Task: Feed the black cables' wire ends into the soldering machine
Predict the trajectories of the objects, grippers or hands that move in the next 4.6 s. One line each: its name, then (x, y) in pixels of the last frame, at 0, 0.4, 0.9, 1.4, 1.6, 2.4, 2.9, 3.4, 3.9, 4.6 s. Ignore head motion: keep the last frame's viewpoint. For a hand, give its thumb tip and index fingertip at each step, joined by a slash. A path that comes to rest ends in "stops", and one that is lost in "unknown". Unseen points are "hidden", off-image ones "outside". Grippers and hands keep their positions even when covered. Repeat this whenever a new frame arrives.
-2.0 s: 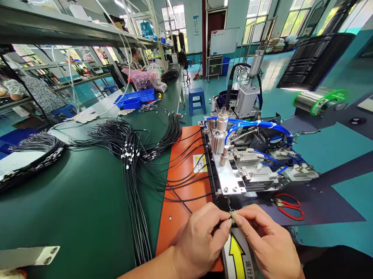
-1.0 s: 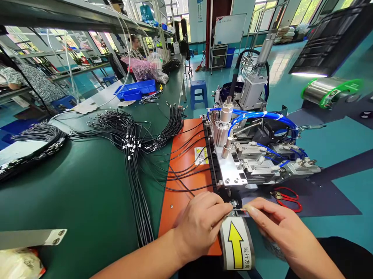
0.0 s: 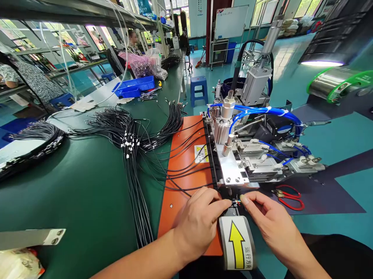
right hand: (241, 198)/(239, 203) (240, 198)/(238, 205) (240, 197)/(237, 203) (240, 198)/(236, 201) (241, 198)/(236, 201) (241, 200)/(237, 202) (240, 198)/(239, 204) (242, 206)/(234, 208) (243, 205)/(243, 212) (244, 204)/(235, 197)

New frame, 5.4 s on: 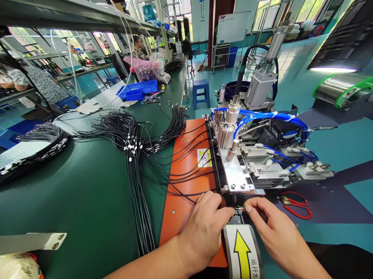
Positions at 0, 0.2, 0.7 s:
right hand: (245, 205)/(245, 214) (245, 204)/(240, 208) (244, 205)/(242, 212)

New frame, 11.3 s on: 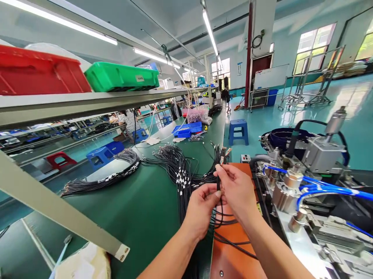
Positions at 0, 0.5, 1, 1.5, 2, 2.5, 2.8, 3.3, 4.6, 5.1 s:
black cables with metal plugs: (220, 205) (202, 204) (203, 204) (210, 206) (213, 210) (234, 218) (210, 217) (206, 218) hidden hidden
bundle of black cables with white tags: (183, 192) (183, 192) (183, 192) (183, 192) (183, 192) (183, 192) (183, 192) (183, 192) (183, 192) (184, 207)
left hand: (225, 190)/(224, 189) (203, 182)/(204, 182) (202, 180)/(202, 185) (201, 179)/(203, 185) (205, 182)/(206, 183) (218, 201)/(217, 181) (213, 191)/(209, 197) (211, 189)/(204, 200) (212, 158)/(208, 155) (195, 217)/(189, 211)
right hand: (218, 165)/(215, 169) (204, 198)/(200, 196) (203, 197)/(200, 199) (207, 190)/(206, 189) (208, 190)/(206, 190) (222, 195)/(215, 196) (212, 204)/(205, 204) (212, 206)/(211, 207) unknown

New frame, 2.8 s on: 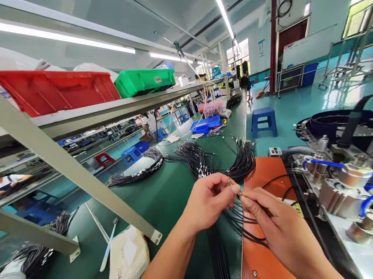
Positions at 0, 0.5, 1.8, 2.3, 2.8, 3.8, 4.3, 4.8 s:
bundle of black cables with white tags: (202, 171) (202, 171) (202, 171) (212, 204) (210, 197) (208, 199) (214, 206) (218, 218)
left hand: (244, 187)/(238, 193) (241, 185)/(233, 196) (237, 152)/(231, 148) (221, 211)/(215, 205) (216, 200)/(213, 198) (208, 185)/(210, 186) (209, 194)/(217, 207) (248, 247)/(239, 243)
right hand: (243, 200)/(234, 200) (243, 202)/(241, 203) unknown

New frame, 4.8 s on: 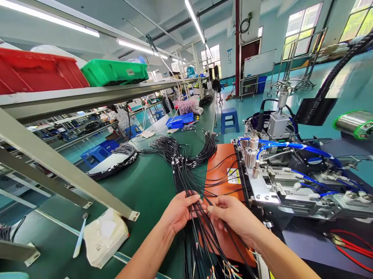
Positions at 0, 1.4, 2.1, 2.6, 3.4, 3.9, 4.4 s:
bundle of black cables with white tags: (184, 184) (183, 171) stops
left hand: (202, 195)/(197, 196) (251, 227)/(263, 224) (266, 230)/(268, 233) (263, 226)/(266, 232) (268, 235)/(266, 241) (265, 229)/(267, 234) (265, 230)/(266, 235)

